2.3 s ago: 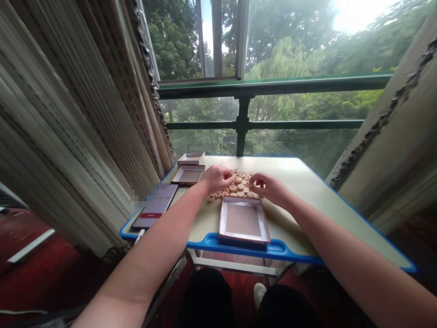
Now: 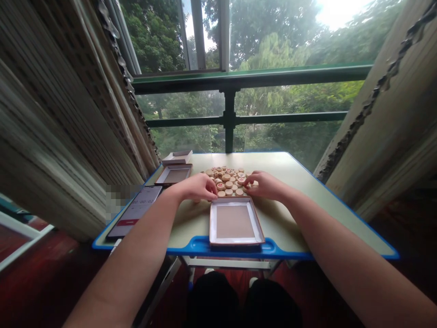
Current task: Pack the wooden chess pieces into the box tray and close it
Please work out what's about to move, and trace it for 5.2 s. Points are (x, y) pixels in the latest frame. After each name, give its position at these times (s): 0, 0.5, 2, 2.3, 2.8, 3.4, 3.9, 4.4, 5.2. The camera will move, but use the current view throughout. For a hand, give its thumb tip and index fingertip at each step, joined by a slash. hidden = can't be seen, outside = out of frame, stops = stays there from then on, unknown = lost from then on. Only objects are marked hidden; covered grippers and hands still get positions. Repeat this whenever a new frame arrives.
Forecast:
left hand: (216, 199)/(216, 199) (220, 193)/(217, 197) (217, 179)/(218, 169) (218, 177)/(219, 173) (214, 174)/(218, 173) (226, 179)/(224, 172) (215, 192)/(218, 176) (207, 190)/(215, 180) (214, 194)/(214, 190)
right hand: (248, 190)/(244, 188) (238, 194)/(234, 190) (234, 185)/(229, 183) (239, 183)/(235, 182) (252, 175)/(247, 177) (241, 180)/(238, 175) (244, 177)/(241, 177) (238, 184)/(231, 182) (231, 187)/(225, 187)

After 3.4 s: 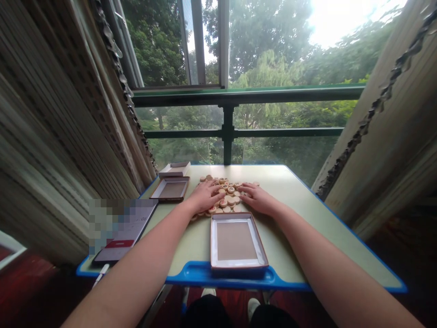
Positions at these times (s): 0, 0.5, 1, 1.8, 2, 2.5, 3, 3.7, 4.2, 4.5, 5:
pile of wooden chess pieces: (227, 195) (224, 195) (221, 194) (223, 190) (224, 190) (225, 192) (226, 191) (222, 194) (219, 191) stops
left hand: (224, 194)/(222, 186) (212, 210)/(215, 191) (204, 207)/(212, 195) (211, 211)/(212, 207) (213, 209)/(217, 204) (207, 213)/(213, 209) (218, 213)/(221, 209) (215, 197)/(211, 197) (210, 195)/(213, 195) (202, 192)/(207, 193) (195, 188)/(199, 188)
right hand: (239, 195)/(236, 189) (242, 193)/(239, 192) (236, 201)/(229, 198) (229, 205)/(223, 204) (236, 201)/(232, 204) (230, 210)/(227, 213) (248, 194)/(239, 195) (239, 199)/(231, 201) (230, 205)/(227, 203) (231, 204)/(230, 203) (227, 200)/(229, 205)

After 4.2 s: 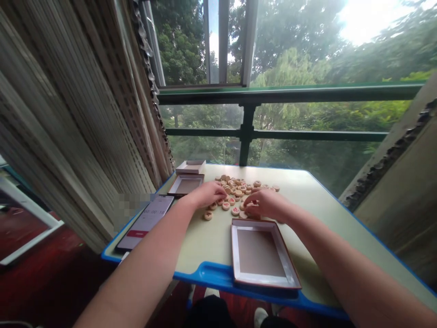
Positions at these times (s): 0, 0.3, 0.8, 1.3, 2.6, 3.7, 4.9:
left hand: (225, 195)/(228, 196) (217, 192)/(222, 194) (210, 187)/(214, 188) (216, 191)/(223, 191) (229, 194)/(229, 193) (215, 197)/(216, 197) (218, 197)/(218, 196)
right hand: (246, 208)/(243, 206) (247, 207)/(246, 206) (244, 203)/(245, 208) (250, 201)/(243, 201) (241, 205)/(237, 206) (241, 211)/(241, 216) (245, 213)/(241, 213)

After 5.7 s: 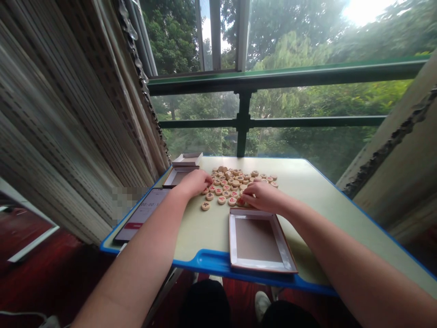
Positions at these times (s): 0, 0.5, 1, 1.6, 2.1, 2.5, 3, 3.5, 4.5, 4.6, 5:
pile of wooden chess pieces: (231, 185) (231, 185) (231, 184) (232, 185) (231, 186) (234, 184) (240, 184) stops
round wooden chess piece with red character: (232, 201) (232, 201) (232, 201) (232, 201) (232, 201) (232, 201) (238, 200) (244, 199) (239, 230) (239, 228) (238, 226)
left hand: (208, 183)/(212, 184) (211, 182)/(211, 181) (206, 178)/(211, 179) (206, 178)/(208, 173) (205, 179)/(208, 180) (213, 182)/(218, 182) (243, 208)/(243, 206) (236, 195)/(234, 197) (226, 181)/(224, 184) (227, 182)/(225, 185) (228, 185)/(226, 188)
right hand: (242, 195)/(245, 203) (242, 202)/(239, 198) (242, 201)/(242, 200) (254, 203)/(249, 201) (250, 198)/(253, 204) (246, 201)/(245, 201) (253, 205)/(251, 203) (245, 203)/(242, 199) (239, 237)/(243, 225) (242, 235)/(242, 225) (240, 229)/(244, 222)

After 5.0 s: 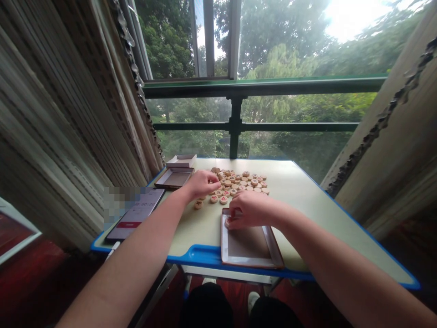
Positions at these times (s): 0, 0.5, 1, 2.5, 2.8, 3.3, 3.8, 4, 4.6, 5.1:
round wooden chess piece with red character: (229, 221) (227, 217) (227, 216) stops
round wooden chess piece with red character: hidden hidden hidden hidden hidden (228, 187) (228, 187) (229, 187) (232, 198) (227, 209)
left hand: (220, 184)/(219, 187) (221, 185)/(219, 188) (218, 181)/(216, 185) (216, 187)/(218, 182) (223, 190)/(227, 180) (227, 194)/(231, 184) (227, 191)/(229, 185) (226, 193)/(229, 184) (222, 196)/(230, 186) (220, 192)/(228, 187)
right hand: (231, 224)/(235, 218) (229, 219)/(232, 217) (228, 217)/(233, 215) (238, 203)/(237, 204) (232, 191)/(231, 188) (229, 189)/(229, 186) (230, 195)/(229, 186) (229, 192)/(229, 185) (231, 205)/(234, 199) (228, 213)/(231, 208)

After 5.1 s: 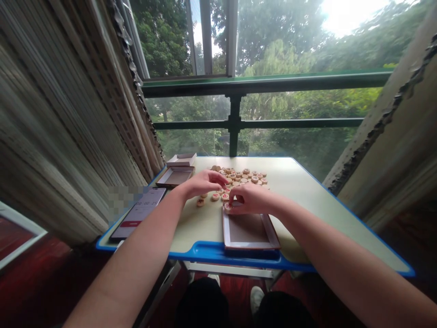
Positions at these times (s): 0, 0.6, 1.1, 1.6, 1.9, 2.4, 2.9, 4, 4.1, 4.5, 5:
left hand: (222, 189)/(229, 184) (213, 179)/(221, 177) (229, 186)/(230, 183) (222, 181)/(230, 179) (229, 182)/(234, 181) (222, 181)/(230, 174) (212, 169)/(218, 166) (218, 165)/(217, 176) (220, 168)/(217, 178) (224, 173)/(219, 183) (226, 177)/(227, 178)
right hand: (230, 209)/(233, 204) (239, 180)/(236, 179) (238, 183)/(234, 183) (239, 184)/(235, 183) (233, 187)/(232, 186) (236, 187)/(242, 189) (243, 184)/(235, 182) (239, 186)/(236, 183) (240, 185)/(238, 184) (247, 182)/(241, 184) (255, 182)/(251, 180)

